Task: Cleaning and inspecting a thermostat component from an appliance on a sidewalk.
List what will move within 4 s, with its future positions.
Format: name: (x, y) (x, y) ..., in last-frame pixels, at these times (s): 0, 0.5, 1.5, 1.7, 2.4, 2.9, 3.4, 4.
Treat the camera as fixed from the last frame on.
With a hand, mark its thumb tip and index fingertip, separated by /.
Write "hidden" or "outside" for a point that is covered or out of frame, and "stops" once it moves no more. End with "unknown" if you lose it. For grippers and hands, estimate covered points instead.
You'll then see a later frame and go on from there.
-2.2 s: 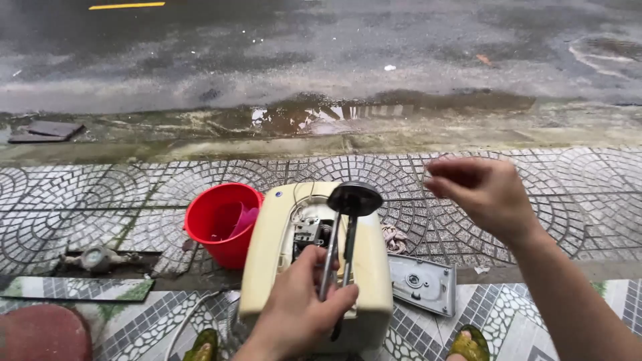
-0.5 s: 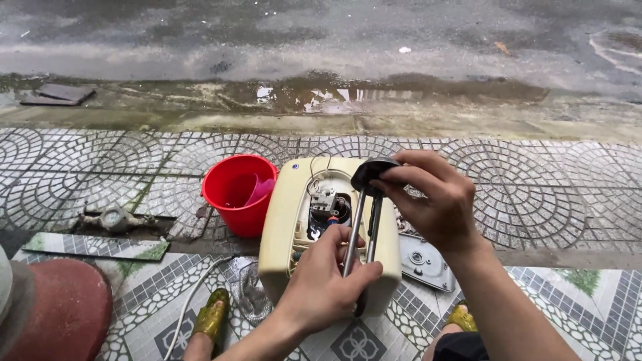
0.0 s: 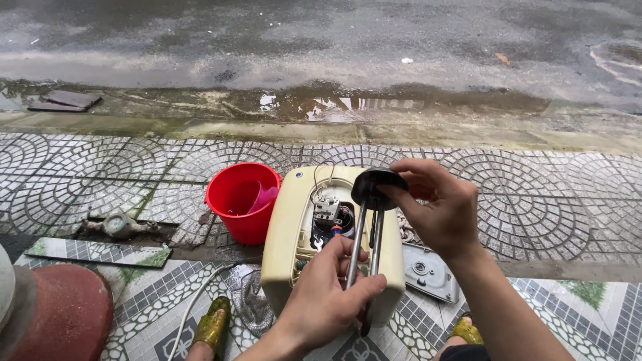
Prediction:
metal heating element with round flange: (377, 199) (379, 203) (355, 243) (350, 233) (344, 220) (337, 216) (349, 217) (357, 220)
left hand: (383, 278)/(366, 264) (380, 277)/(372, 267) (344, 238)/(338, 231) (340, 227)/(338, 216) (314, 203)/(328, 205) (314, 206)/(321, 201) (328, 211)/(331, 201) (343, 229)/(347, 220)
right hand: (384, 188)/(393, 167) (385, 194)/(389, 171) (355, 243)/(348, 221) (359, 241)/(353, 216) (359, 231)/(360, 232) (346, 222)/(370, 199) (377, 220)/(341, 204) (372, 214)/(368, 196)

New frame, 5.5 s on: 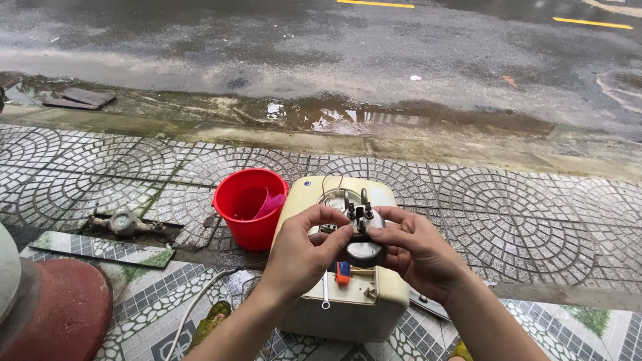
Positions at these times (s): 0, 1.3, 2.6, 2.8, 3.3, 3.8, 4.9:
left hand: (353, 231)/(350, 227) (349, 234)/(366, 227) (364, 250)/(367, 245) (368, 252)/(368, 241) (365, 243)/(363, 240) (362, 242)/(360, 237) (358, 246)/(369, 225)
right hand: (368, 234)/(358, 215) (367, 241)/(360, 220) (365, 249)/(359, 222) (365, 251)/(360, 220) (361, 250)/(349, 226) (360, 246)/(350, 221) (369, 244)/(360, 218)

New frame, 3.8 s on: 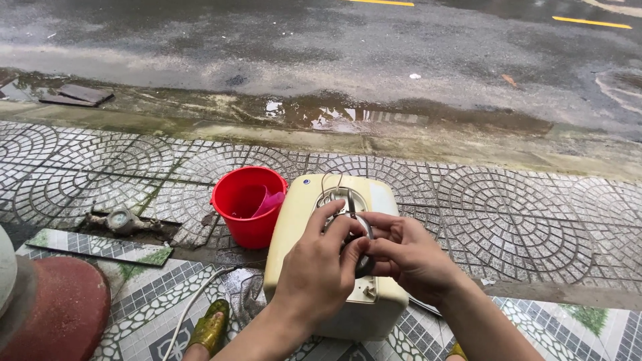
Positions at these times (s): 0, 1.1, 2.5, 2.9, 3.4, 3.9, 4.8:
left hand: (361, 240)/(358, 236) (357, 244)/(368, 223) (355, 241)/(368, 222) (362, 241)/(352, 232) stops
right hand: (358, 245)/(349, 219) (368, 243)/(359, 216) (368, 244)/(362, 213) (352, 246)/(357, 219) (351, 253)/(358, 220) (354, 251)/(344, 223) (359, 243)/(342, 230)

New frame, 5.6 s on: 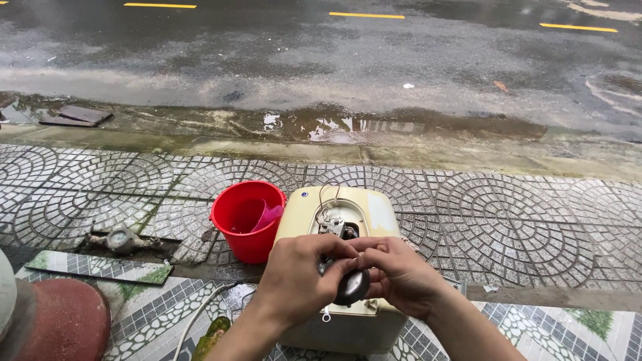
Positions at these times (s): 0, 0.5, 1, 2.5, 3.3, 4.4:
metal heating element with round flange: (350, 277) (343, 277) (342, 274) (358, 254) (362, 247) (360, 248)
left hand: (352, 261)/(356, 256) (338, 254)/(335, 251) (323, 243)/(321, 230) (336, 253)/(339, 248) (363, 267)/(355, 249) (351, 256)/(352, 247)
right hand: (355, 266)/(336, 253) (348, 268)/(331, 252) (353, 269)/(335, 248) (368, 247)/(363, 224) (372, 244)/(367, 222) (362, 247)/(360, 225)

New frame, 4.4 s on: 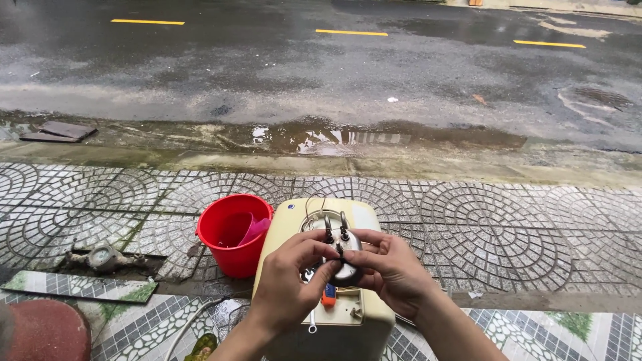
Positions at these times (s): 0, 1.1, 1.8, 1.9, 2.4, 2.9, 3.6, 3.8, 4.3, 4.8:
metal heating element with round flange: (343, 257) (342, 258) (380, 224) (389, 222) (417, 214) (427, 222) (416, 224) (409, 224) (381, 240) (359, 258)
left hand: (335, 265)/(335, 256) (333, 259)/(335, 259) (321, 251)/(317, 258) (322, 270)/(318, 272) (344, 350)/(339, 321) outside/(342, 333) (309, 296)/(294, 284) (326, 277)/(313, 263) (355, 255)/(355, 242) (354, 257)/(353, 253)
right hand: (345, 256)/(344, 235) (346, 259)/(343, 237) (392, 224)/(384, 210) (405, 218)/(397, 209) (430, 205)/(423, 203) (435, 211)/(428, 210) (428, 209)/(420, 213) (439, 199)/(416, 211) (392, 238)/(381, 226) (359, 264)/(352, 241)

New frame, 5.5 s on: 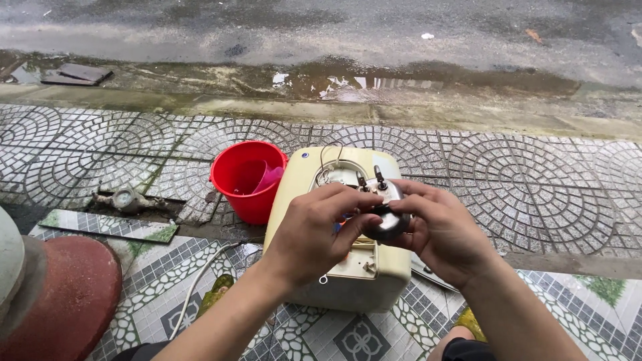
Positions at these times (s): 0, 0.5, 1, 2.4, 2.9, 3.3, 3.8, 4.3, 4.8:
metal heating element with round flange: (383, 212) (397, 198) (416, 178) (370, 211) (371, 216) (379, 209) (374, 209) (379, 216) (380, 207)
left hand: (375, 212)/(379, 199) (325, 262)/(334, 250) (312, 276)/(325, 262) (352, 201)/(361, 187) (343, 211)/(360, 199) (353, 221)/(371, 200) (344, 211)/(358, 198) (343, 213)/(358, 206) (347, 212)/(359, 199)
right hand: (393, 199)/(378, 187) (429, 174)/(401, 179) (447, 155)/(433, 163) (373, 188)/(366, 187) (378, 201)/(371, 189) (385, 196)/(385, 186) (381, 195)/(372, 186) (386, 202)/(383, 185) (387, 193)/(384, 184)

